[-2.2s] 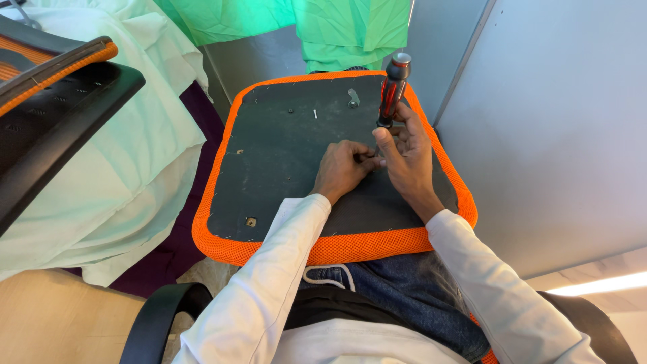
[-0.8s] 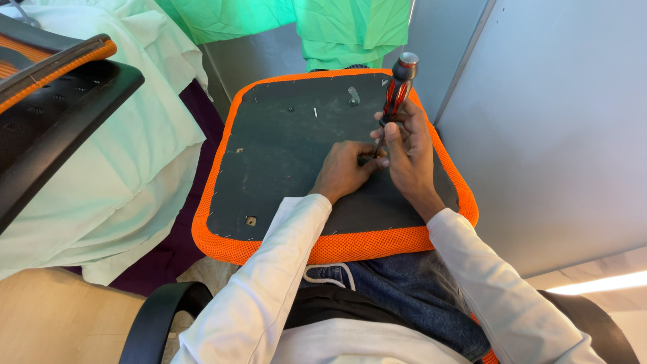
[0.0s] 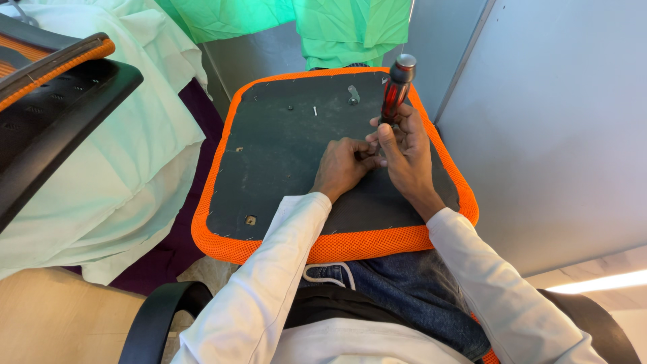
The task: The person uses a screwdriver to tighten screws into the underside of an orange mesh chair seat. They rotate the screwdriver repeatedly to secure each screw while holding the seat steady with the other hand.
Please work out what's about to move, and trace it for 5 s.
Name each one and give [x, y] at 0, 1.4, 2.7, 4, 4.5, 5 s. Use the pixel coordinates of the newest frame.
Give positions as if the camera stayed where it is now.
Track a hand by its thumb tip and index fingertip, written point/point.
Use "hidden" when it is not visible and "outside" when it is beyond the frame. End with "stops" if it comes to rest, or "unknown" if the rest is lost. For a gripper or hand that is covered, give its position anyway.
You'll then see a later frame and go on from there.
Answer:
red and black screwdriver: [392, 102] [401, 101] [398, 98] [411, 109] [425, 108] [427, 107]
left hand: [385, 162]/[375, 158] [384, 163]/[373, 157] [386, 160]/[384, 151] [381, 165]/[372, 157] [359, 154]/[361, 152] [346, 145]/[355, 142]
right hand: [382, 126]/[386, 104] [386, 124]/[390, 104] [394, 121]/[397, 98] [392, 124]/[399, 98] [402, 121]/[409, 98] [406, 121]/[410, 101]

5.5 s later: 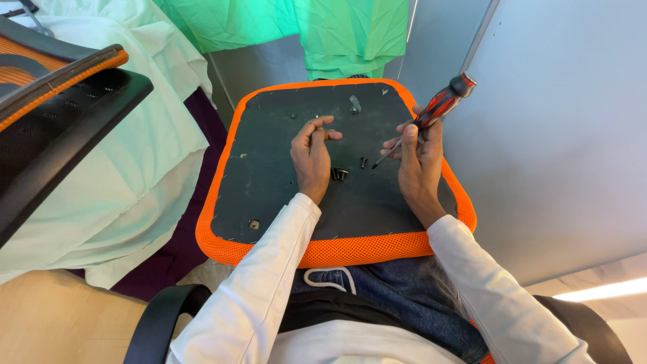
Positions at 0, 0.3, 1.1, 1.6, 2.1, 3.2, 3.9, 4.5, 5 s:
red and black screwdriver: [433, 112] [432, 110] [414, 120] [433, 140] [429, 145] [414, 172] [423, 154] [435, 137] [443, 144]
orange mesh chair seat: [333, 170] [333, 170] [333, 169] [333, 170] [334, 170] [321, 173] [317, 172] [319, 173] [325, 174]
left hand: [316, 126]/[332, 115] [302, 118]/[318, 107] [307, 179]/[296, 150] [297, 181]/[266, 156] [265, 171]/[232, 159] [245, 155]/[226, 134] [300, 207]/[286, 180] [266, 283]/[310, 206] [245, 256]/[304, 203]
right hand: [411, 126]/[414, 109] [412, 125]/[413, 110] [397, 132]/[409, 145] [416, 155]/[430, 161] [414, 158]/[420, 151] [403, 184]/[404, 182] [410, 161]/[412, 158] [419, 147]/[418, 141] [425, 157]/[431, 154]

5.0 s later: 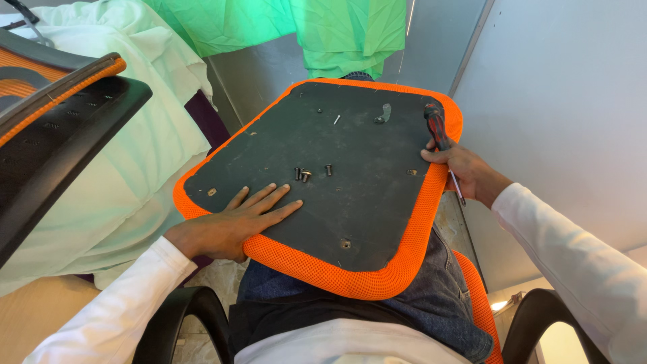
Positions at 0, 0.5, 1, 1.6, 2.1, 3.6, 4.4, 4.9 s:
red and black screwdriver: [440, 139] [455, 168] [438, 189] [456, 159] [461, 123] [472, 176] [419, 134] [408, 153]
orange mesh chair seat: [323, 174] [345, 171] [342, 172] [346, 169] [346, 170] [340, 176] [347, 179] [341, 178]
left hand: [248, 259]/[304, 203] [243, 216]/[286, 176] [234, 207]/[262, 171] [243, 209]/[267, 170] [244, 207]/[266, 170] [206, 180]/[240, 160] [367, 253]/[377, 226] [353, 234]/[349, 224]
right hand: [423, 152]/[429, 149] [433, 178]/[443, 177] [429, 209]/[432, 213] [440, 166]/[444, 165] [454, 140]/[462, 123] [463, 192]/[478, 174] [424, 147]/[413, 163] [386, 162]/[379, 159]

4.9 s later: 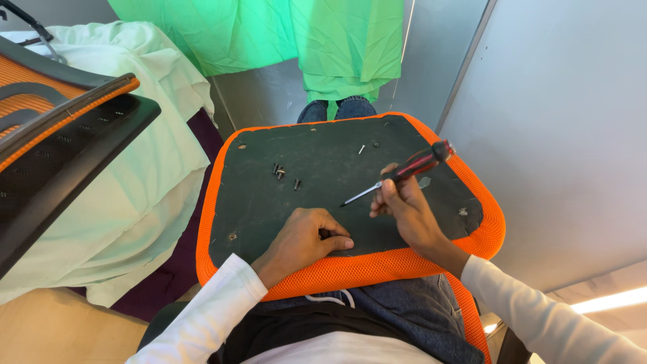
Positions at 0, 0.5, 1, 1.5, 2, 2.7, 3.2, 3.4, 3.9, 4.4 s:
red and black screwdriver: [406, 171] [404, 176] [393, 177] [397, 179] [391, 178] [375, 180] [336, 184] [343, 176] [357, 171] [356, 180]
right hand: [386, 178]/[379, 176] [384, 196]/[379, 186] [373, 202]/[373, 189] [374, 204]/[378, 187] [366, 205]/[370, 189] [354, 206]/[358, 190] [335, 213]/[327, 195] [338, 209]/[331, 183] [346, 192]/[353, 167] [341, 203]/[349, 167]

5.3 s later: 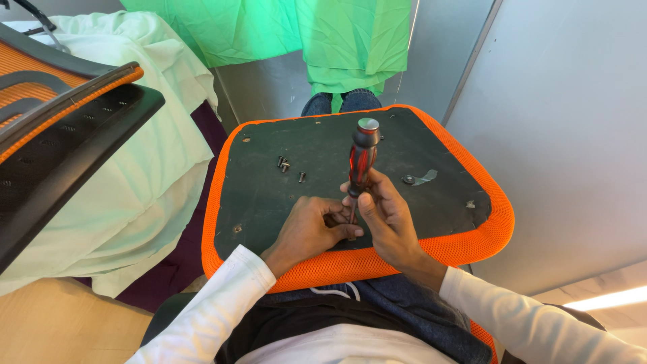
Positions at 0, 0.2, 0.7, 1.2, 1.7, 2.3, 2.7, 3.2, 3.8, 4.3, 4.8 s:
red and black screwdriver: [360, 172] [366, 173] [364, 179] [368, 173] [374, 170] [369, 169] [373, 168] [375, 172] [374, 172] [368, 179] [381, 174]
left hand: [359, 233]/[349, 228] [361, 233]/[346, 228] [359, 230]/[364, 226] [361, 237]/[356, 226] [362, 234]/[357, 224] [359, 226]/[366, 216] [362, 231]/[353, 225] [360, 228]/[361, 219] [358, 228]/[361, 222] [358, 231]/[364, 224] [362, 235]/[353, 223]
right hand: [361, 198]/[355, 169] [360, 204]/[356, 176] [371, 193]/[343, 192] [369, 196]/[346, 185] [371, 192]/[347, 180] [376, 188]/[353, 184] [369, 195]/[350, 185] [379, 190]/[348, 183] [379, 193]/[348, 181] [373, 202]/[343, 185] [370, 202]/[354, 175]

